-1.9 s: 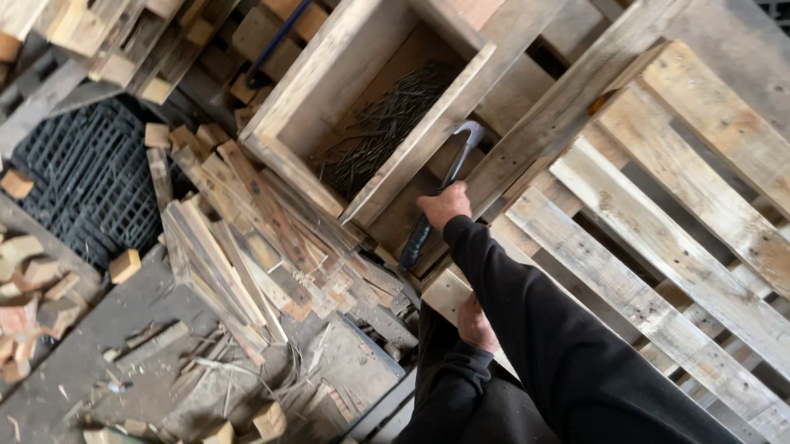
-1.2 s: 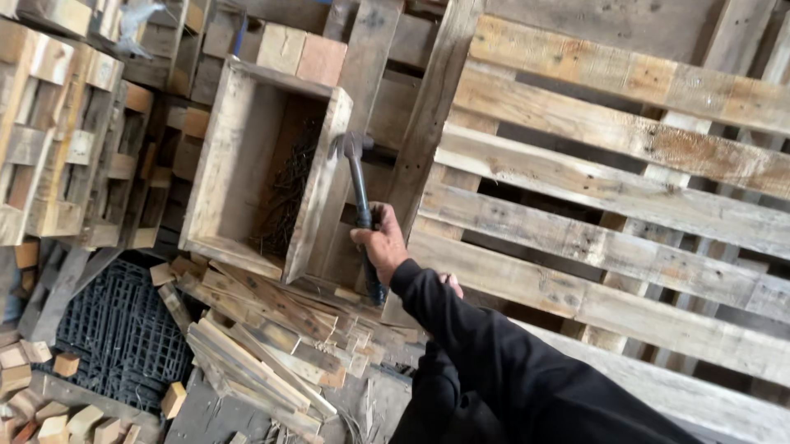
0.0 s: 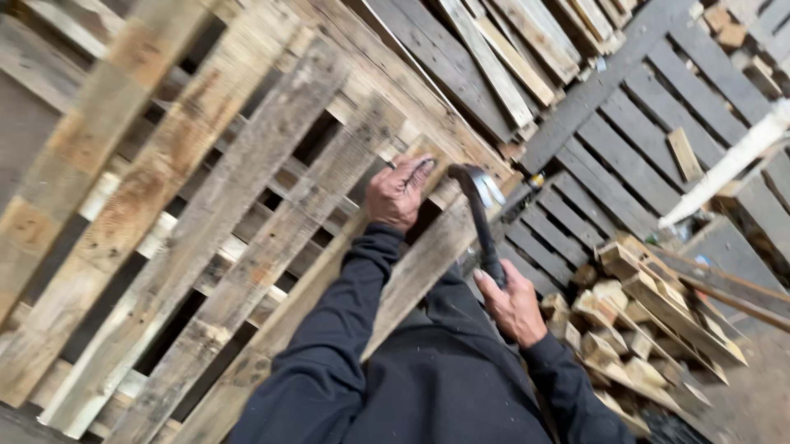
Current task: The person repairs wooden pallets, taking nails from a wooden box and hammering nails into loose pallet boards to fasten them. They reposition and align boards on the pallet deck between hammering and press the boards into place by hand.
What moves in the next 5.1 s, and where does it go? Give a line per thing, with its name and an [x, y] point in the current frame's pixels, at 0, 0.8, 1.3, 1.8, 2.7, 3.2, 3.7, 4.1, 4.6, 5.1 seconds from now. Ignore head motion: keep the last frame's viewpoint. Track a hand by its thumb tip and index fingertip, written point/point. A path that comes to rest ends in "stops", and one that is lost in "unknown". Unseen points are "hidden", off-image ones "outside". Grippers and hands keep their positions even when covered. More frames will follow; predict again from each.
claw hammer with black grip: [483, 228] [604, 274] [562, 250] [490, 238] [473, 235] [557, 243] [742, 340] [671, 240] [561, 200] [513, 227]
handful of nails: [415, 171] [401, 163] hidden hidden hidden hidden [388, 176] [389, 180] [377, 168] [383, 179]
left hand: [427, 166]/[425, 155] [411, 157]/[406, 145] [426, 170]/[396, 143] [422, 212]/[377, 171] [429, 204]/[386, 165] [435, 185]/[406, 155] [392, 174]/[392, 164] [395, 175]/[387, 150] [390, 162]/[385, 161] [386, 161]/[382, 166]
right hand: [479, 275]/[485, 279] [528, 317]/[522, 292] [530, 300]/[523, 293] [488, 282]/[485, 290] [476, 275]/[480, 285] [519, 291]/[512, 287] [649, 335]/[592, 278] [602, 309]/[569, 306] [524, 257]/[519, 258] [491, 267]/[489, 270]

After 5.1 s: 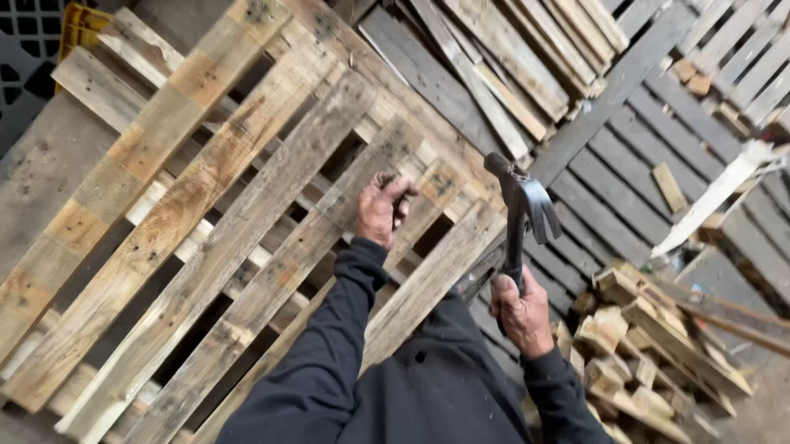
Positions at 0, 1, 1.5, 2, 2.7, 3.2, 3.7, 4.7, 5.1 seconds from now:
claw hammer with black grip: [516, 241] [483, 254] [482, 226] [492, 215] [730, 262] [723, 276] [486, 206] [493, 294] [483, 300]
handful of nails: [399, 197] [420, 177] [433, 182] [397, 184] [396, 182] [398, 183] [396, 182] [437, 268] [433, 290]
left hand: [402, 181]/[398, 186] [438, 172]/[432, 163] [444, 177]/[440, 166] [402, 172]/[401, 169] [405, 175]/[398, 172] [407, 174]/[403, 171] [402, 172]/[405, 164] [438, 233]/[451, 235] [431, 258]/[441, 268]
right hand: [498, 276]/[495, 281] [475, 287]/[473, 293] [482, 263]/[486, 273] [497, 241]/[500, 246] [643, 280]/[595, 228] [623, 283]/[578, 237] [492, 239]/[496, 253] [487, 320]/[482, 331] [477, 327]/[470, 335]

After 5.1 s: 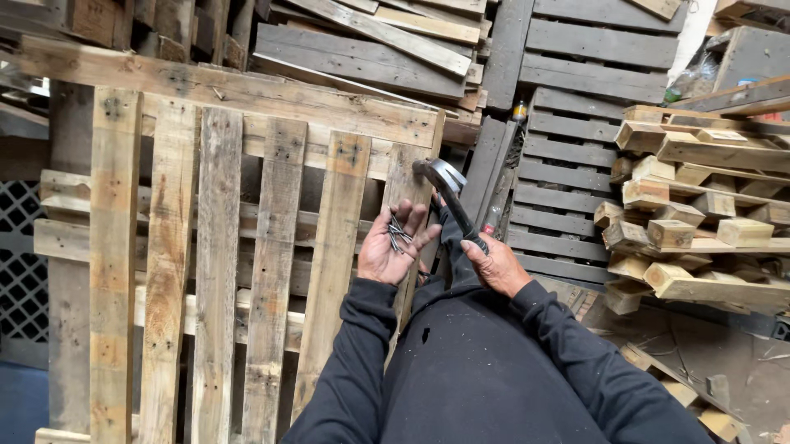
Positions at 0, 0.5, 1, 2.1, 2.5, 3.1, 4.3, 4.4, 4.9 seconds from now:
claw hammer with black grip: [459, 216] [462, 207] [460, 202] [613, 197] [612, 123] [656, 188] [424, 193] [385, 191] [300, 208]
handful of nails: [399, 234] [397, 207] [387, 202] [368, 198] [371, 202] [372, 206] [318, 228] [306, 234] [266, 288]
left hand: [382, 208]/[392, 210] [389, 183]/[400, 190] [388, 173]/[391, 169] [373, 181]/[372, 171] [370, 189]/[375, 189] [371, 191]/[375, 193] [309, 214]/[326, 226] [292, 228]/[308, 230] [238, 288]/[242, 282]
right hand: [464, 243]/[468, 253] [472, 236]/[480, 251] [474, 237]/[479, 245] [529, 246]/[512, 225] [634, 168]/[578, 150] [584, 207]/[547, 190] [460, 217]/[474, 227] [430, 216]/[444, 213] [345, 172]/[322, 155]

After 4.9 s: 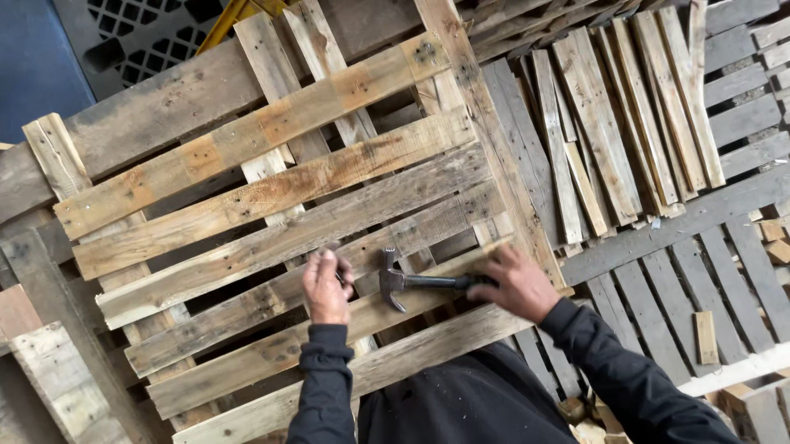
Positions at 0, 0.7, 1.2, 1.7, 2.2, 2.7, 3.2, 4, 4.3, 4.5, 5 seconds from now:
claw hammer with black grip: [442, 282] [442, 281] [442, 281] [442, 281] [442, 281] [442, 281] [442, 281] [476, 268] [519, 190] [527, 176] [510, 181]
handful of nails: [339, 274] hidden hidden hidden hidden hidden [336, 187] [380, 199] [411, 178] [421, 163] [429, 109]
tan board with orange-brown grain: [281, 191] [302, 180] [279, 187] [281, 186] [279, 187] [280, 191] [274, 177] stops
left hand: [326, 253]/[329, 248] [322, 151]/[317, 157] [323, 157]/[316, 162] [320, 159]/[315, 162] [321, 158]/[316, 162] [325, 158]/[318, 161] [325, 169]/[338, 158] [374, 170]/[379, 176] [410, 149]/[418, 155] [419, 136]/[427, 142] [446, 106]/[443, 101]
right hand: [479, 282]/[480, 254] [479, 137]/[481, 133] [470, 126]/[470, 132] [468, 122]/[468, 126] [468, 122]/[469, 127] [471, 120]/[472, 127] [483, 225]/[482, 223] [505, 305]/[511, 297] [523, 246]/[524, 244] [528, 228]/[528, 230] [511, 224]/[516, 230]

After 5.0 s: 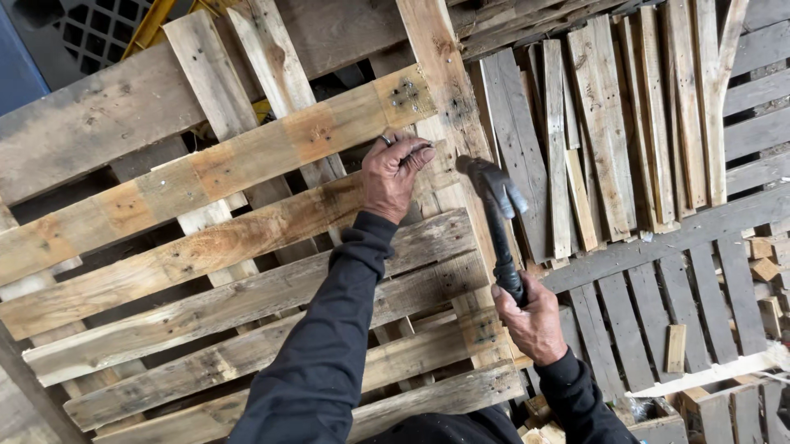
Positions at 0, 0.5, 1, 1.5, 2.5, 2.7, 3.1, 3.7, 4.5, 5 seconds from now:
claw hammer with black grip: [500, 241] [526, 228] [523, 214] [492, 212] [502, 212] [523, 233] [504, 229] [501, 236] [496, 232] [518, 235]
handful of nails: [411, 154] [428, 153] [380, 131] [387, 135] [376, 122] [387, 142] [393, 195] [414, 204] [407, 162] [414, 152]
left hand: [432, 153]/[428, 145] [442, 152]/[438, 138] [379, 120]/[383, 104] [371, 129]/[376, 116] [386, 112]/[386, 111] [376, 119]/[390, 125] [384, 161]/[394, 158] [419, 175]/[416, 178] [425, 154]/[429, 154] [436, 151]/[438, 148]
right hand: [496, 288]/[501, 291] [499, 278]/[507, 273] [518, 259]/[517, 256] [524, 241]/[518, 243] [507, 263]/[509, 267] [513, 276]/[513, 279] [502, 276]/[502, 278] [497, 279]/[501, 282] [492, 275]/[500, 282] [502, 280]/[504, 284]

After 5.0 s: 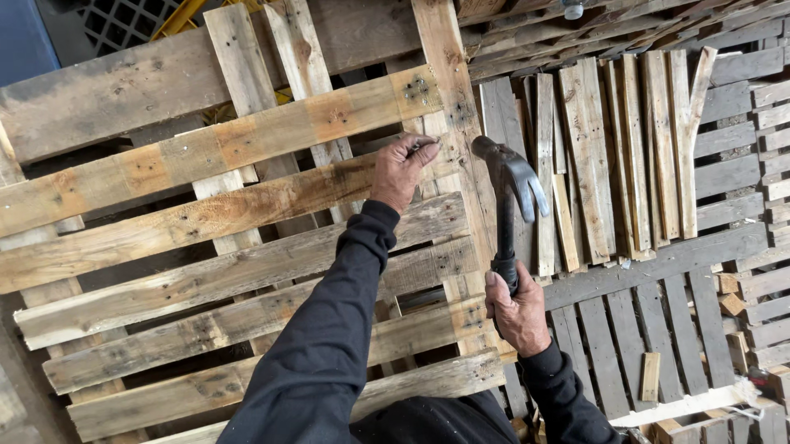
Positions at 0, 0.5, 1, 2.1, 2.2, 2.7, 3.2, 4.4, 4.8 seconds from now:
claw hammer with black grip: [505, 228] [522, 235] [675, 254] [543, 209] [621, 227] [523, 272] [456, 375] stops
handful of nails: [416, 148] [432, 164] [380, 139] [374, 134] [366, 135] [359, 138] hidden hidden hidden
weathered grey board with rust spot: [259, 316] [259, 316] [259, 316] [259, 316] [259, 316] [259, 316] [259, 316] [281, 324] [281, 323]
left hand: [436, 148]/[437, 147] [445, 165]/[446, 154] [390, 132]/[391, 125] [374, 128]/[376, 118] [372, 127]/[371, 120] [367, 127]/[371, 131] [360, 229]/[354, 224] [316, 297]/[313, 290] [319, 289]/[310, 293]
right hand: [488, 270]/[489, 277] [497, 277]/[497, 278] [560, 273]/[544, 272] [534, 264]/[529, 278] [562, 263]/[551, 277] [512, 317]/[515, 318] [482, 400]/[489, 367] [477, 274]/[479, 267] [481, 272]/[481, 269]

